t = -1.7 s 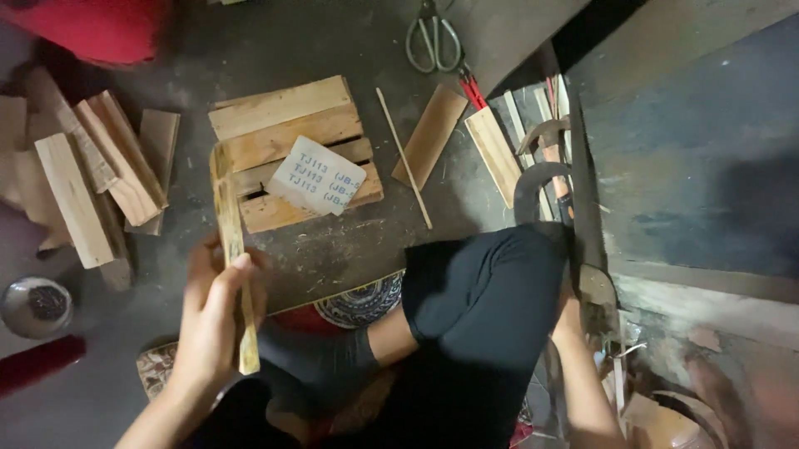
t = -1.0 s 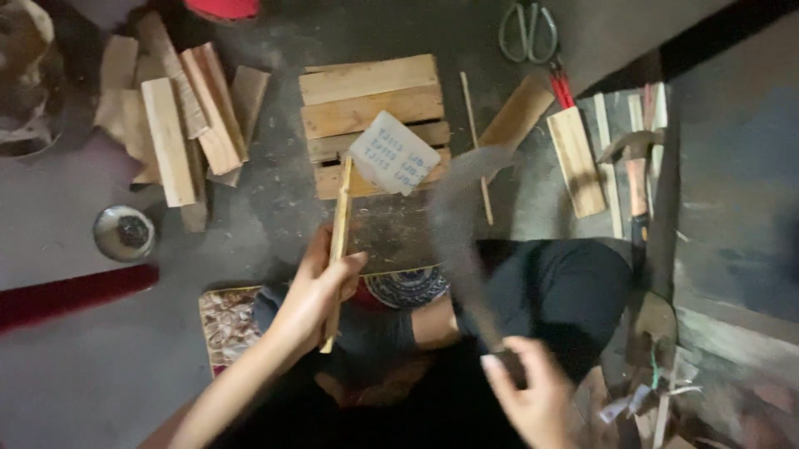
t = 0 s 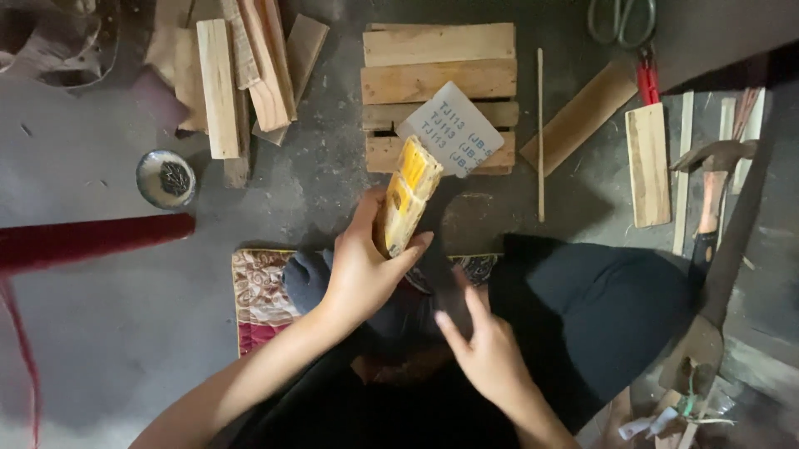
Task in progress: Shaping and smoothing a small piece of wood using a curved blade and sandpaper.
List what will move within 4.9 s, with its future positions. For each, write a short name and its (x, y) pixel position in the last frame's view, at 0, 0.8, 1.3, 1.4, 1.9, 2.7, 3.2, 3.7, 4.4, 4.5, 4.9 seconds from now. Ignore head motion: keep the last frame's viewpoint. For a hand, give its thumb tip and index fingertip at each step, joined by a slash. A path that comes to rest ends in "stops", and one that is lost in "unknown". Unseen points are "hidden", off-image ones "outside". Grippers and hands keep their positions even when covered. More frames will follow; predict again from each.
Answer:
small yellow notched wood piece: (403, 210) (439, 300) (435, 305) (434, 305) (421, 307) (431, 281) (431, 288) (432, 296) (436, 302) (431, 296) (430, 281)
curved dark sickle blade: (437, 272) (456, 303) (462, 303) (459, 301) (447, 317) (498, 262) (488, 276) (491, 286) (490, 297) (489, 293) (481, 278)
left hand: (421, 242)/(393, 194) (435, 325)/(440, 283) (430, 330)/(430, 285) (430, 329)/(435, 277) (409, 312)/(432, 260) (435, 305)/(424, 275) (426, 311)/(421, 277) (426, 319)/(426, 283) (416, 299)/(418, 280) (412, 293)/(414, 277) (409, 295)/(413, 265)
right hand: (447, 320)/(463, 274) (481, 374)/(545, 275) (483, 372)/(543, 279) (478, 374)/(541, 281) (465, 389)/(529, 299) (498, 349)/(545, 245) (520, 342)/(501, 236) (522, 357)/(503, 240) (521, 368)/(488, 256) (519, 362)/(486, 255) (501, 345)/(505, 257)

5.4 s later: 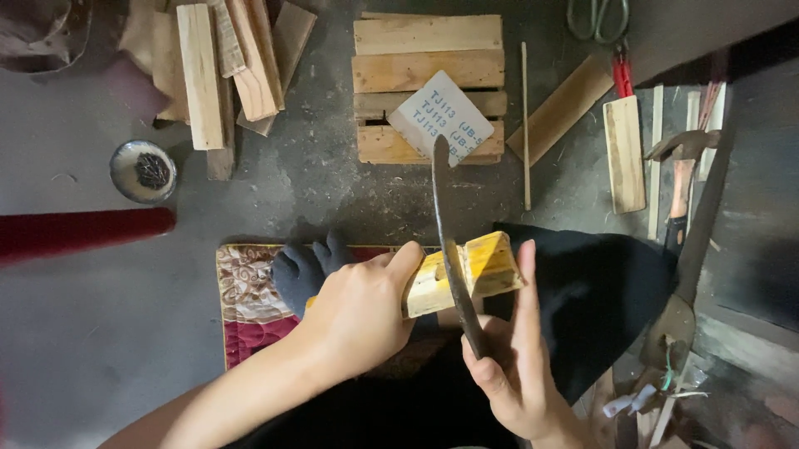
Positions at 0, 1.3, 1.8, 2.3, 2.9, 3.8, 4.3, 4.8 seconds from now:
small yellow notched wood piece: (422, 284) (423, 280) (415, 268) (423, 283) (424, 288) (425, 312) (428, 299) (424, 304)
curved dark sickle blade: (458, 284) (453, 267) (548, 250) (487, 276) (486, 282) (478, 297) (483, 287) (471, 292)
left hand: (401, 304)/(407, 270) (410, 280)/(406, 268) (401, 295)/(398, 260) (404, 309)/(407, 271) (407, 311)/(412, 282) (418, 341)/(435, 310) (407, 315)/(414, 295) (408, 329)/(426, 308)
right hand: (481, 353)/(530, 250) (454, 321)/(512, 247) (543, 305)/(551, 230) (511, 327)/(504, 226) (509, 330)/(499, 232) (498, 358)/(504, 252) (502, 335)/(498, 240) (482, 354)/(520, 252)

